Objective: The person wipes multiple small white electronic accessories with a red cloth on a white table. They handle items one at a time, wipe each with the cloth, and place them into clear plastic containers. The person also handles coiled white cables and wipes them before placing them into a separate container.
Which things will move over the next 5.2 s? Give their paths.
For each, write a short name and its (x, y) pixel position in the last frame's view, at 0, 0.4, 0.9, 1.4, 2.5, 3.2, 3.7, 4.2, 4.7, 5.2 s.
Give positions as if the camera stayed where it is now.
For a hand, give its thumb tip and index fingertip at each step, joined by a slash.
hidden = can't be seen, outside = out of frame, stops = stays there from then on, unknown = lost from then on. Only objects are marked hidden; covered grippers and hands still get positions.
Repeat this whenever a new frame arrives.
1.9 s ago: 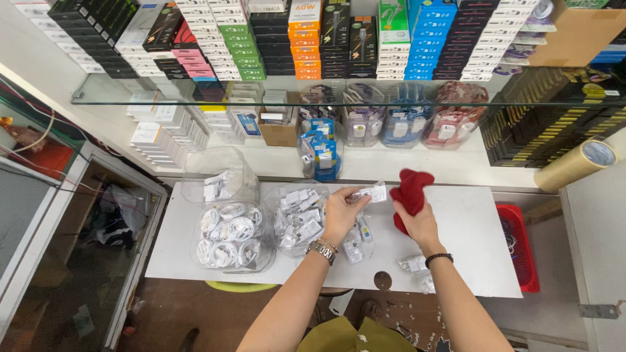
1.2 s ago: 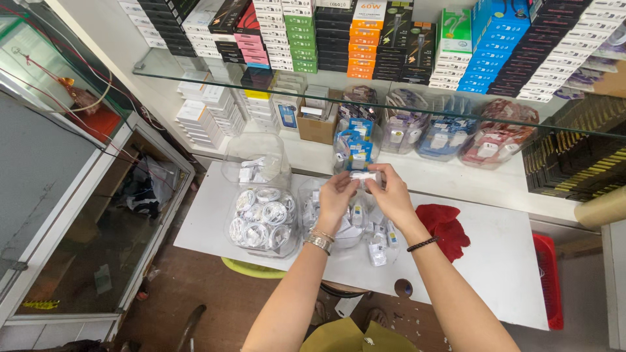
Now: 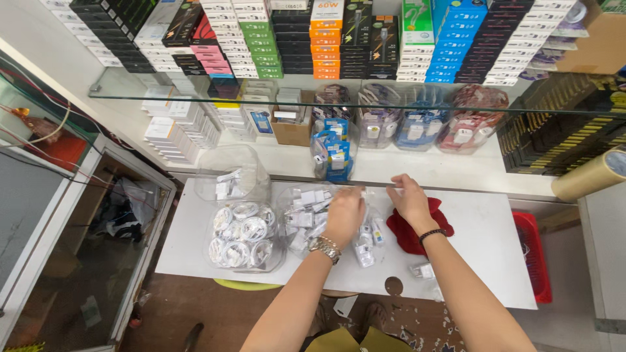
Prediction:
red cloth: (419, 227) (422, 222) (421, 174) (408, 177) (421, 207) (418, 219) (418, 219) (415, 218) (431, 210) (440, 176)
bagged white charger: hidden (364, 202) (373, 198) (385, 193) (381, 200) (332, 197) (305, 207) hidden hidden hidden
bagged white charger: (378, 234) (378, 234) (378, 234) (378, 234) (378, 234) (378, 234) (378, 234) (374, 219) (371, 205) (405, 186)
left hand: (360, 201)/(362, 190) (369, 227)/(363, 213) (408, 186)/(410, 174) (385, 189)/(385, 175) (381, 202)/(379, 197) (329, 192)/(318, 181) (300, 217)/(301, 217) (386, 211)/(384, 211) (384, 209)/(381, 206) (399, 186)/(400, 181)
right hand: (388, 189)/(395, 179) (410, 252)/(409, 211) (415, 183)/(419, 169) (411, 172)/(406, 163) (418, 202)/(424, 191) (340, 192)/(340, 177) (306, 226)/(305, 221) (395, 218)/(402, 191) (426, 215)/(433, 203) (437, 173)/(439, 168)

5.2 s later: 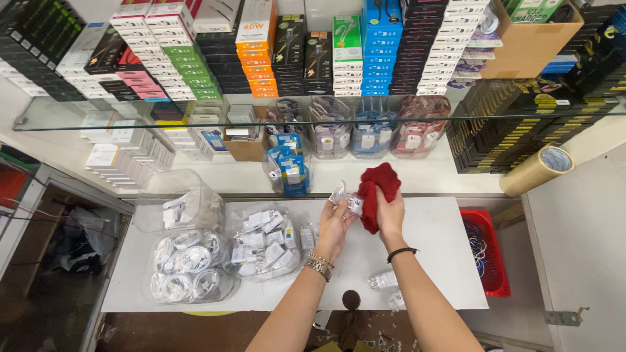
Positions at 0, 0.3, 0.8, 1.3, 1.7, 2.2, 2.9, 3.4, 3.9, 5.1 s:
red cloth: (378, 191) (362, 195) (355, 225) (366, 234) (356, 240) (356, 240) (356, 240) (365, 233) (376, 206) (343, 204)
bagged white charger: (349, 201) (340, 198) (342, 202) (327, 208) (327, 219) (271, 209) (256, 221) hidden hidden hidden
bagged white charger: hidden hidden hidden hidden (317, 252) (317, 252) (314, 239) (312, 230) (338, 218) (327, 201)
left hand: (344, 202)/(346, 196) (339, 199)/(341, 193) (335, 187)/(339, 190) (319, 188)/(320, 191) (326, 221)/(325, 207) (274, 219)/(270, 196) (252, 226)/(252, 222) (323, 244)/(323, 241) (329, 212)/(329, 215) (335, 204)/(346, 199)
right hand: (377, 187)/(382, 181) (365, 193)/(369, 187) (360, 203)/(343, 202) (358, 222)/(369, 215) (334, 193)/(330, 187) (280, 209)/(282, 208) (260, 211)/(262, 206) (352, 240)/(362, 211) (372, 209)/(381, 196) (341, 217)/(354, 201)

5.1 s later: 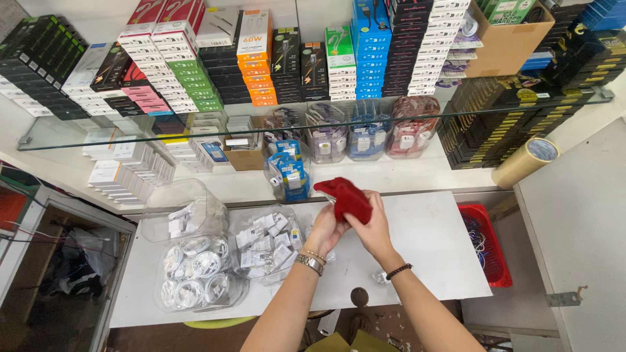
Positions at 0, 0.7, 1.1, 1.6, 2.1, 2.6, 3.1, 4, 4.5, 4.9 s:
red cloth: (347, 199) (362, 223) (362, 223) (362, 223) (362, 223) (362, 223) (360, 218) (378, 179) (371, 191) (373, 187)
bagged white charger: (331, 199) (337, 214) (328, 222) (297, 205) (259, 223) hidden hidden hidden hidden hidden
bagged white charger: (321, 262) (321, 262) (321, 262) (321, 262) (321, 262) (321, 262) (333, 242) (357, 205) (361, 210) (365, 208)
left hand: (338, 202)/(348, 197) (337, 206)/(346, 195) (330, 211)/(338, 207) (282, 199)/(298, 201) (259, 228)/(261, 220) (273, 222)/(271, 219) (334, 251)/(332, 243) (346, 198)/(353, 190) (361, 217)/(344, 192) (364, 214)/(360, 213)
right hand: (346, 212)/(358, 195) (371, 186)/(370, 185) (328, 206)/(327, 202) (292, 217)/(287, 198) (276, 229)/(270, 225) (276, 213)/(273, 206) (361, 234)/(359, 202) (380, 170)/(391, 168) (363, 194)/(369, 183) (375, 179)/(378, 175)

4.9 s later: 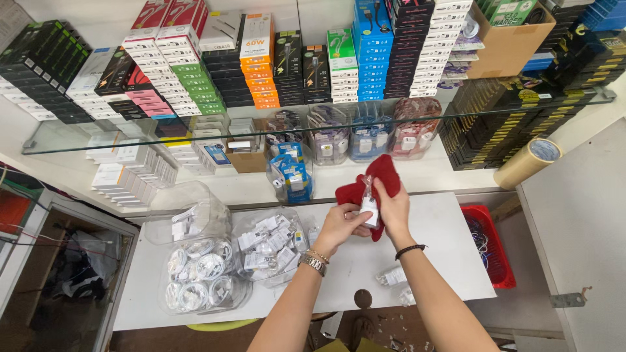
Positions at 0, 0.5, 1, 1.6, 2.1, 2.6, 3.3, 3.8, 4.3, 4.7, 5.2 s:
red cloth: (377, 189) (381, 184) (367, 234) (367, 234) (367, 234) (367, 234) (367, 234) (346, 198) (367, 202) (366, 206) (387, 204)
bagged white charger: (369, 209) (368, 217) (338, 212) (289, 217) (270, 262) hidden hidden hidden hidden hidden hidden
bagged white charger: (314, 237) (314, 237) hidden hidden hidden (318, 240) (336, 209) (342, 203) (349, 195) (341, 205) (355, 206)
left hand: (367, 215)/(364, 215) (367, 223)/(365, 222) (340, 219)/(340, 206) (275, 204)/(271, 200) (255, 215)/(260, 212) (295, 211)/(299, 208) (329, 192)/(334, 190) (329, 192)/(332, 187) (328, 183)/(334, 177) (336, 184)/(348, 184) (324, 194)/(337, 180)
right hand: (378, 180)/(381, 177) (378, 185)/(390, 182) (350, 200)/(343, 189) (290, 213)/(288, 199) (280, 271)/(275, 269) (312, 240)/(329, 248) (344, 212)/(348, 200) (347, 193)/(359, 180) (367, 196)/(365, 184) (365, 207)/(375, 185) (381, 190)/(389, 186)

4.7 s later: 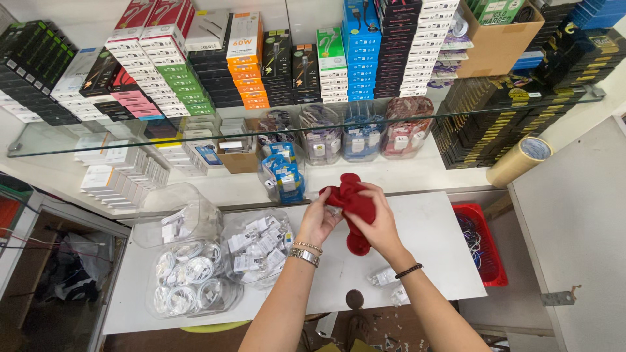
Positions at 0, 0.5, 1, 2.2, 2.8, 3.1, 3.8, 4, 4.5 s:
red cloth: (354, 207) (376, 204) (358, 235) (357, 231) (357, 231) (357, 231) (357, 231) (357, 231) (345, 197)
bagged white charger: (331, 206) (345, 208) (326, 209) (278, 211) (272, 235) hidden hidden hidden hidden
bagged white charger: (382, 277) (382, 277) (382, 277) (382, 277) (382, 277) (382, 277) (386, 254) (356, 229) (322, 206)
left hand: (325, 185)/(338, 184) (313, 195)/(327, 181) (303, 190)/(325, 182) (258, 204)/(270, 213) (279, 252)/(265, 241) (340, 216)/(334, 217) (388, 267)/(385, 240) (369, 231)/(356, 218) (324, 204)/(317, 197)
right hand: (353, 208)/(363, 186) (370, 191)/(378, 186) (355, 205)/(370, 195) (278, 205)/(278, 206) (279, 241)/(277, 239) (359, 210)/(363, 204) (389, 259)/(399, 252) (372, 230)/(383, 216) (345, 204)/(348, 187)

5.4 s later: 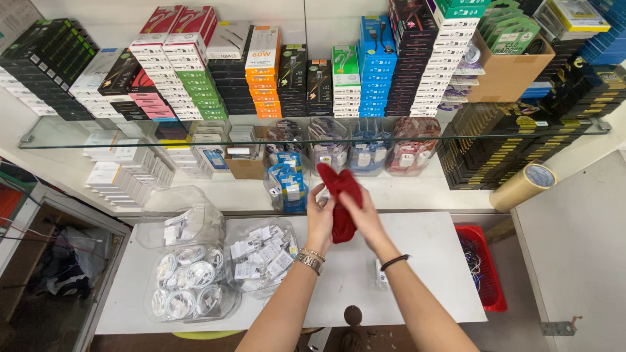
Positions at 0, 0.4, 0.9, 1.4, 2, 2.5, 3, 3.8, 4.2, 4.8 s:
red cloth: (341, 199) (341, 205) (325, 253) (325, 253) (325, 253) (325, 253) (320, 259) (357, 206) (362, 192) (351, 213)
bagged white charger: (322, 195) (321, 197) (283, 217) (268, 223) (251, 253) hidden hidden hidden hidden hidden
bagged white charger: (380, 274) (380, 274) (380, 274) (380, 274) (380, 274) (377, 262) (309, 215) (315, 216) (328, 226) (326, 235)
left hand: (333, 196)/(326, 186) (319, 194)/(320, 185) (289, 227)/(280, 200) (262, 229)/(261, 220) (248, 257)/(249, 252) (340, 240)/(339, 235) (292, 209)/(301, 208) (302, 211)/(308, 203) (327, 225)/(324, 214) (336, 238)/(325, 225)
right hand: (347, 196)/(354, 177) (343, 200)/(349, 187) (318, 218)/(323, 202) (265, 224)/(274, 210) (254, 264)/(252, 248) (372, 271)/(383, 250) (320, 255)/(325, 226) (367, 199)/(352, 198) (356, 185)/(356, 182) (343, 217)/(343, 208)

